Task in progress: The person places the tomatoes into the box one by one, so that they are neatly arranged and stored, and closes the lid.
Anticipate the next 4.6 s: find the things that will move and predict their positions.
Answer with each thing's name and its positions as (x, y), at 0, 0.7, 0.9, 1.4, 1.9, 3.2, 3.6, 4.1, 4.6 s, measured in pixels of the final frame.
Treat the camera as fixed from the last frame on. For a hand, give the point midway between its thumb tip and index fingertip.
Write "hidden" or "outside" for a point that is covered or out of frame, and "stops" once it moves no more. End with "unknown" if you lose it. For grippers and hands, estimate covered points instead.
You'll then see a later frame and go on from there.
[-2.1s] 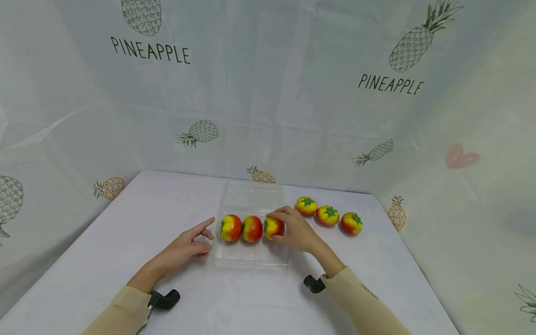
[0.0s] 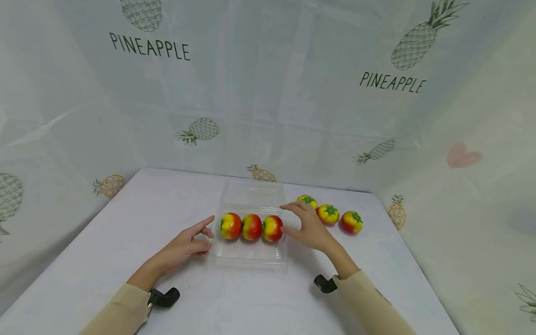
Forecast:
red and yellow tomato: (352, 222) (352, 222) (353, 222) (352, 222) (353, 221) (352, 216) (333, 208) (293, 210) (267, 223)
right hand: (282, 221) (345, 216) (353, 219) (355, 222) (357, 221) (355, 216) (335, 208) (295, 212) (267, 224)

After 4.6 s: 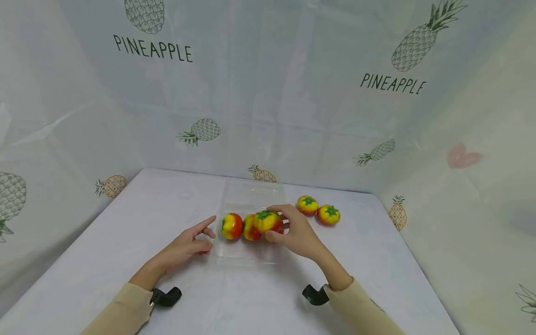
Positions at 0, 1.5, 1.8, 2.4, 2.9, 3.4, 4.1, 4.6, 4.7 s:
red and yellow tomato: (268, 222) (232, 244) (231, 245) stops
right hand: (268, 224) (228, 247) (226, 247) stops

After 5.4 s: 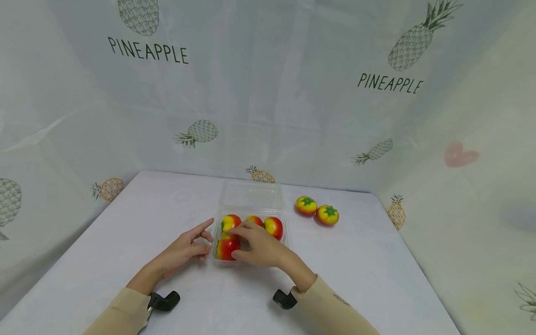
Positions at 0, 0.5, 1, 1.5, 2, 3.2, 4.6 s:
red and yellow tomato: (327, 215) (327, 215) (327, 215) (327, 215) (328, 216) (327, 215) (285, 220)
right hand: (229, 247) (272, 223) (330, 210) (334, 214) (333, 217) (332, 216) (286, 223)

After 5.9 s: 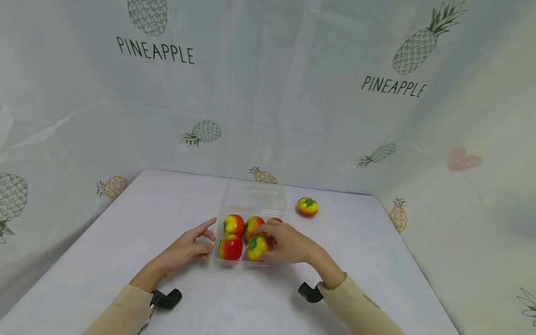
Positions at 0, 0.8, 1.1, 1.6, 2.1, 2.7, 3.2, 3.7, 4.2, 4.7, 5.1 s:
right hand: (258, 250) (254, 250) (253, 250) (251, 250) (250, 251) (248, 253) (247, 254) (247, 254) (250, 251) (273, 227) (301, 207)

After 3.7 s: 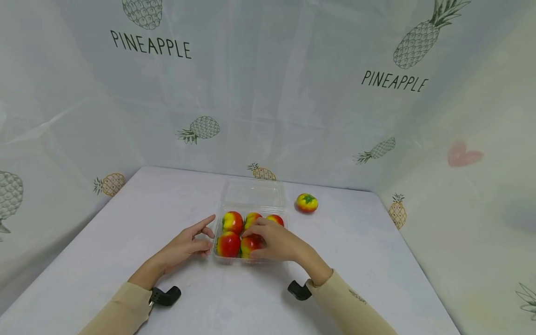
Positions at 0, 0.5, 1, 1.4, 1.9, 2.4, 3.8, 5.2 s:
red and yellow tomato: (307, 203) (307, 203) (307, 203) (307, 203) (307, 203) (307, 203) (301, 206) (284, 237)
right hand: (246, 251) (249, 249) (272, 224) (300, 204) (313, 201) (310, 203) (303, 207) (283, 241)

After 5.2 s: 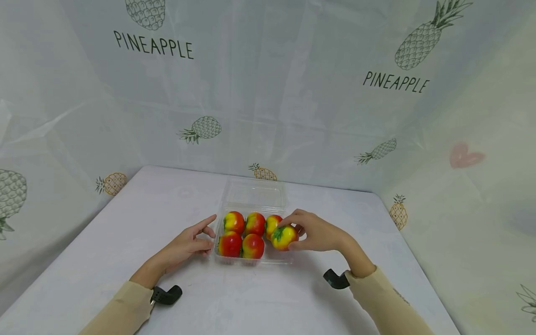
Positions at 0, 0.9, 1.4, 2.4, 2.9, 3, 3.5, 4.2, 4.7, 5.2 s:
red and yellow tomato: (285, 237) (279, 245) (277, 244) (276, 248) stops
right hand: (284, 241) (278, 248) (276, 244) (273, 247) (272, 251) (272, 251) (271, 251) (277, 230) (290, 204) (289, 200)

